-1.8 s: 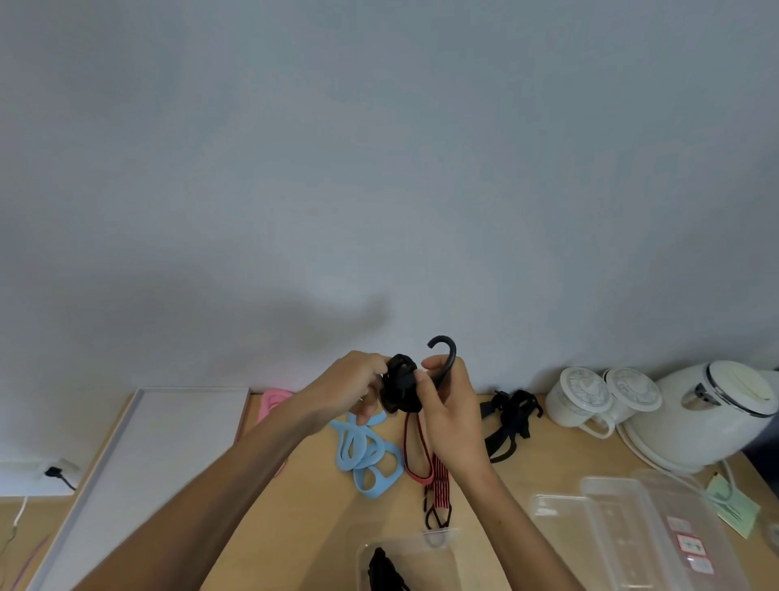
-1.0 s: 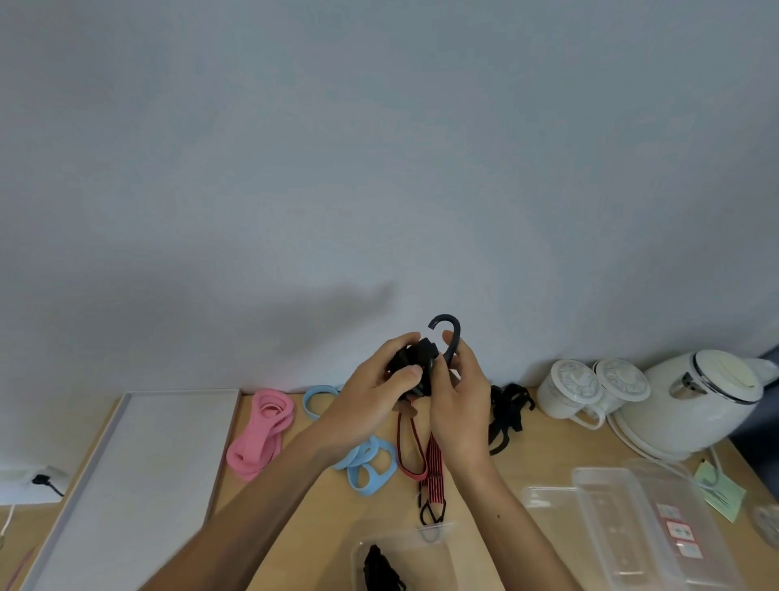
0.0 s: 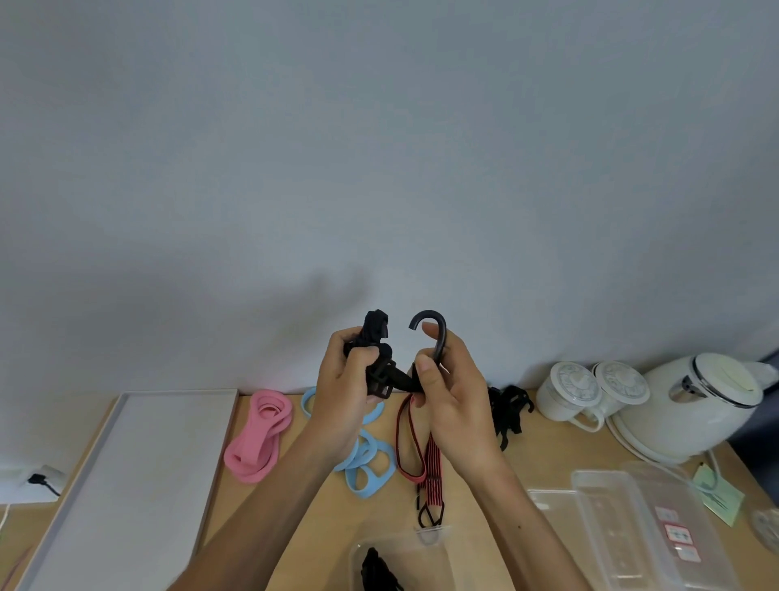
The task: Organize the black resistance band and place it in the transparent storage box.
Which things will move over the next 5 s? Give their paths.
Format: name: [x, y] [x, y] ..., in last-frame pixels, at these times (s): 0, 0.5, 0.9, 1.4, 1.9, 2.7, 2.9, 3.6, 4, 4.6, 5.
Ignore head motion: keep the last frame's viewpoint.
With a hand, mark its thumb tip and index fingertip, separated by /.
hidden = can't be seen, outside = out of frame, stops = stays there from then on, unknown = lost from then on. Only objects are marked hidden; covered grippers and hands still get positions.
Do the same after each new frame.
black strap with hooks: [383, 364] [386, 356] [395, 351] [393, 359] [391, 363] [393, 374] [394, 376] [390, 374] [392, 380] stops
left hand: [372, 346]/[379, 332] [381, 339]/[408, 339] [379, 336]/[402, 334] [390, 337]/[403, 347] [393, 351]/[408, 335] [397, 358]/[413, 346] [394, 357]/[415, 343] [381, 350]/[401, 355] [376, 360]/[398, 358] [384, 353]/[403, 358] [380, 348]/[400, 352]
right hand: [423, 354]/[419, 320] [404, 347]/[398, 325] [404, 354]/[399, 335] [408, 357]/[400, 350] [409, 355]/[397, 350] [411, 362]/[400, 340] [410, 365]/[396, 349] [403, 370]/[388, 365] [409, 364]/[401, 366] [408, 371]/[392, 372] [404, 376]/[392, 347]

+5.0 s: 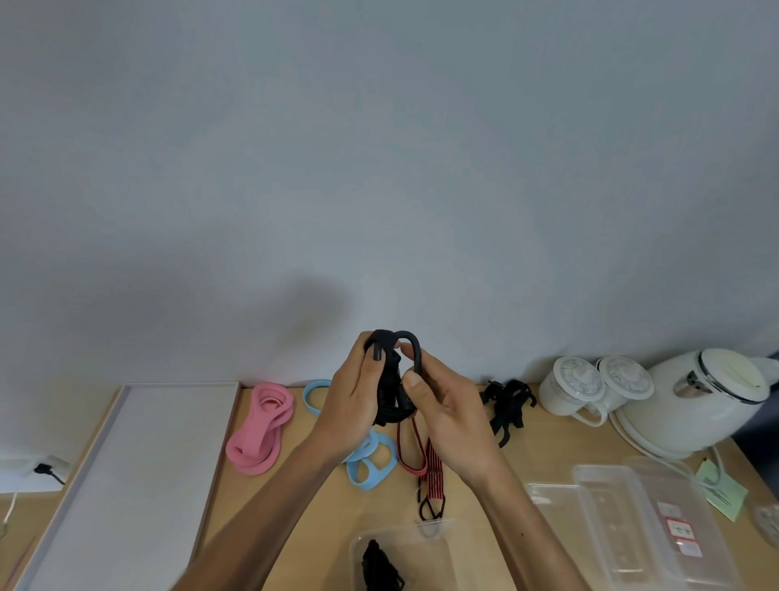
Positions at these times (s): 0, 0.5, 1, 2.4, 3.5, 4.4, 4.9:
left hand: [381, 341]/[401, 345] [388, 354]/[405, 357] [393, 353]/[399, 359] [389, 364]/[395, 332] [404, 373]/[404, 325] [375, 333]/[399, 353] [381, 336]/[406, 333]
right hand: [405, 370]/[393, 340] [406, 373]/[385, 354] [402, 366]/[387, 365] [404, 369]/[389, 369] [414, 371]/[395, 354] [410, 369]/[393, 336] [415, 365]/[405, 336]

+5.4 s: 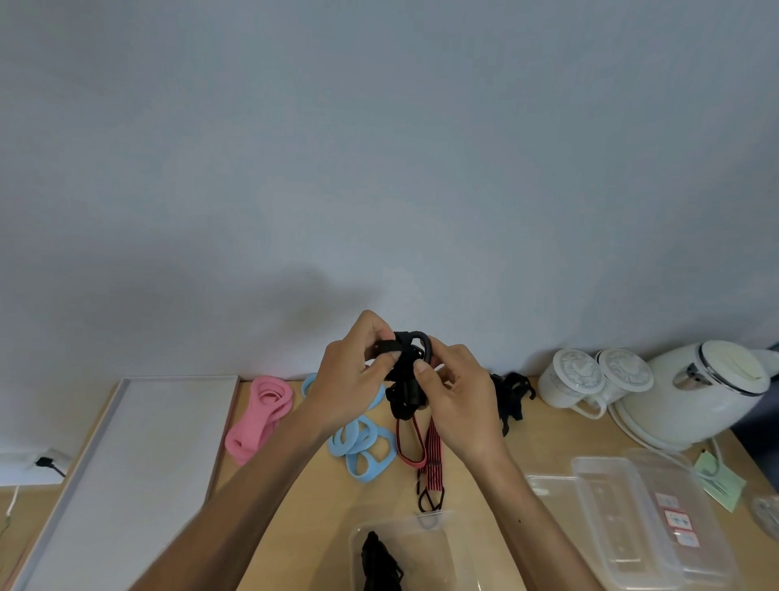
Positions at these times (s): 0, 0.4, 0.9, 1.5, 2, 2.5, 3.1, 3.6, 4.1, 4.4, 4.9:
black strap with hooks: [405, 375] [400, 383] [400, 398] [398, 409] [396, 399] [394, 398] [402, 413] [407, 487] [414, 573] [410, 565] [408, 565]
left hand: [391, 349]/[390, 343] [392, 349]/[391, 346] [393, 359]/[405, 350] [399, 373]/[395, 372] [392, 349]/[384, 369] [386, 337]/[413, 360] [374, 363]/[400, 376] [395, 440]/[407, 458] [385, 534]/[391, 528] [375, 557]/[390, 531] [386, 571]/[389, 529]
right hand: [417, 360]/[409, 338] [414, 365]/[398, 354] [413, 377]/[403, 383] [413, 385]/[392, 384] [410, 370]/[384, 347] [412, 372]/[392, 344] [420, 391]/[407, 376] [394, 508]/[387, 474] [404, 578]/[404, 558] [403, 560]/[403, 543] [396, 589]/[399, 548]

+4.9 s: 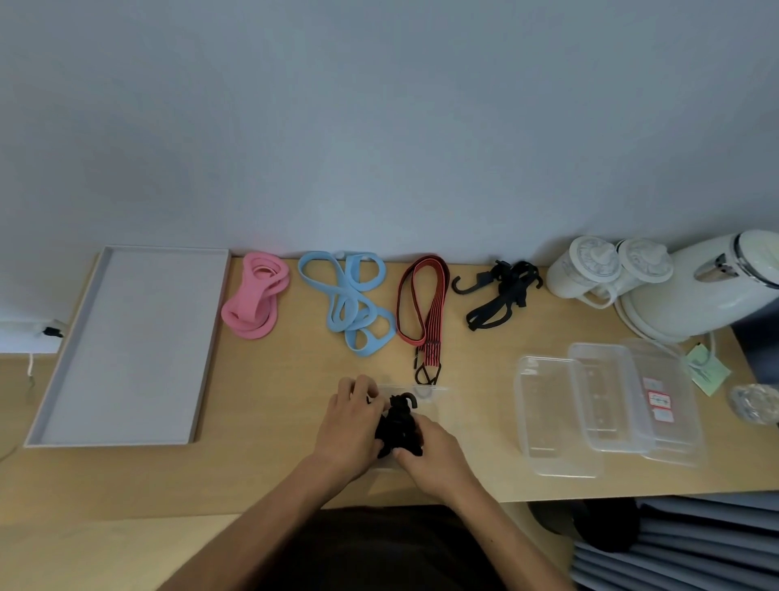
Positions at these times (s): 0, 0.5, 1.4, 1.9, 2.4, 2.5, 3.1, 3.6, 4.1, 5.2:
black strap with hooks: [503, 292] [503, 292] [503, 292] [503, 292] [495, 298] [490, 308] [513, 252] [492, 211] [474, 187] [457, 187]
left hand: [383, 429]/[388, 395] [378, 429]/[385, 398] [390, 413]/[381, 392] [418, 350]/[420, 356] [429, 326]/[432, 332] [430, 319]/[433, 324] [484, 233]/[497, 229] [414, 198]/[432, 191] [418, 205]/[403, 182] [355, 178]/[351, 193]
right hand: [392, 442]/[396, 411] [384, 437]/[403, 415] [408, 416]/[407, 403] [493, 318]/[487, 305] [500, 290]/[512, 268] [495, 293]/[503, 284] [500, 242]/[503, 216] [471, 212]/[477, 193] [467, 185]/[472, 163] [491, 185]/[482, 196]

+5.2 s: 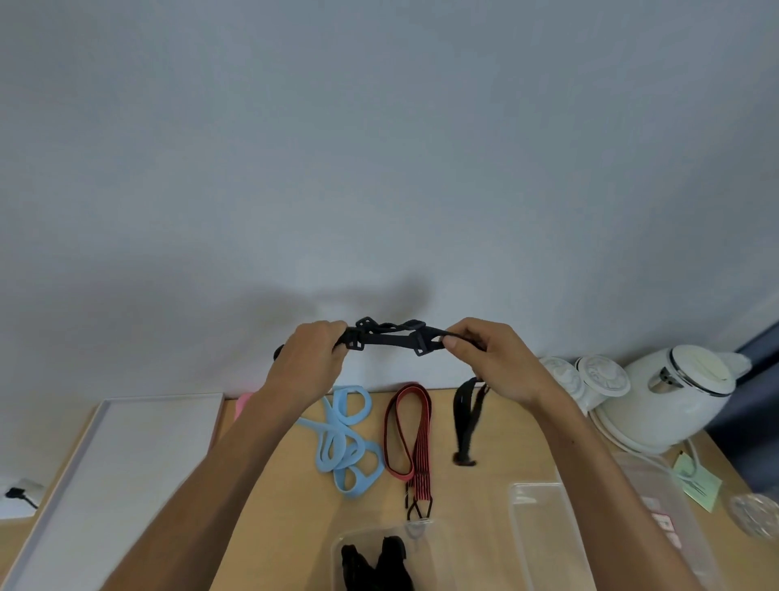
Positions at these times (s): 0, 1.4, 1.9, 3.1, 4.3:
black strap with hooks: [420, 340] [412, 345] [414, 352] [398, 362] [422, 401]
left hand: [337, 336]/[335, 348] [380, 344]/[379, 333] [400, 365]/[407, 330] [373, 378]/[392, 337] [414, 418]/[415, 408]
right hand: [446, 338]/[440, 347] [408, 347]/[405, 343] [398, 361]/[394, 334] [394, 380]/[401, 372] [409, 342]/[407, 367]

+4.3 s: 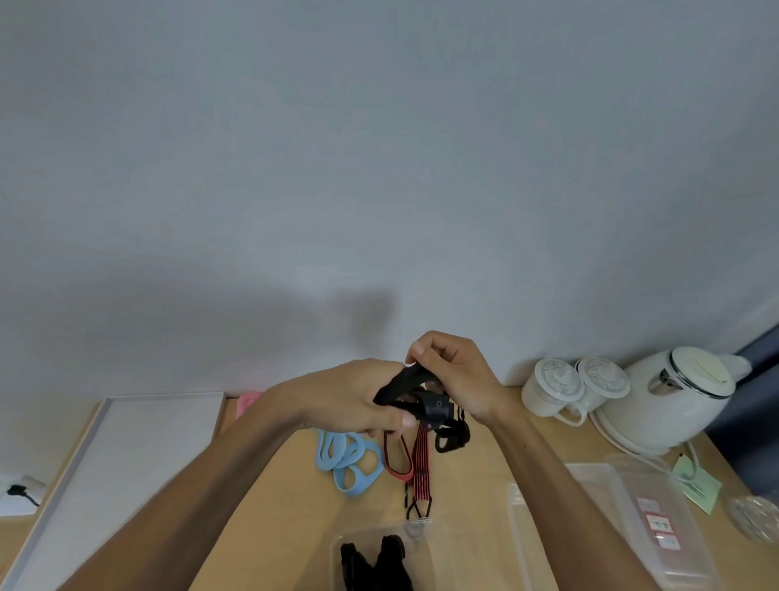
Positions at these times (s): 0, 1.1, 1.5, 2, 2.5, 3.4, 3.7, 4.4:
black strap with hooks: [422, 400] [410, 383] [416, 378] [379, 377] [393, 404] [388, 396] [389, 381] [382, 362]
left hand: [414, 417]/[415, 407] [392, 379]/[388, 381] [398, 364]/[398, 375] [376, 354]/[369, 363] [386, 383]/[387, 392] [382, 378]/[395, 353] [380, 355]/[379, 363] [381, 346]/[381, 358]
right hand: [410, 341]/[408, 366] [397, 367]/[386, 363] [410, 375]/[403, 380] [382, 391]/[386, 405] [399, 374]/[396, 383] [406, 376]/[409, 370] [408, 377]/[406, 370] [398, 367]/[409, 363]

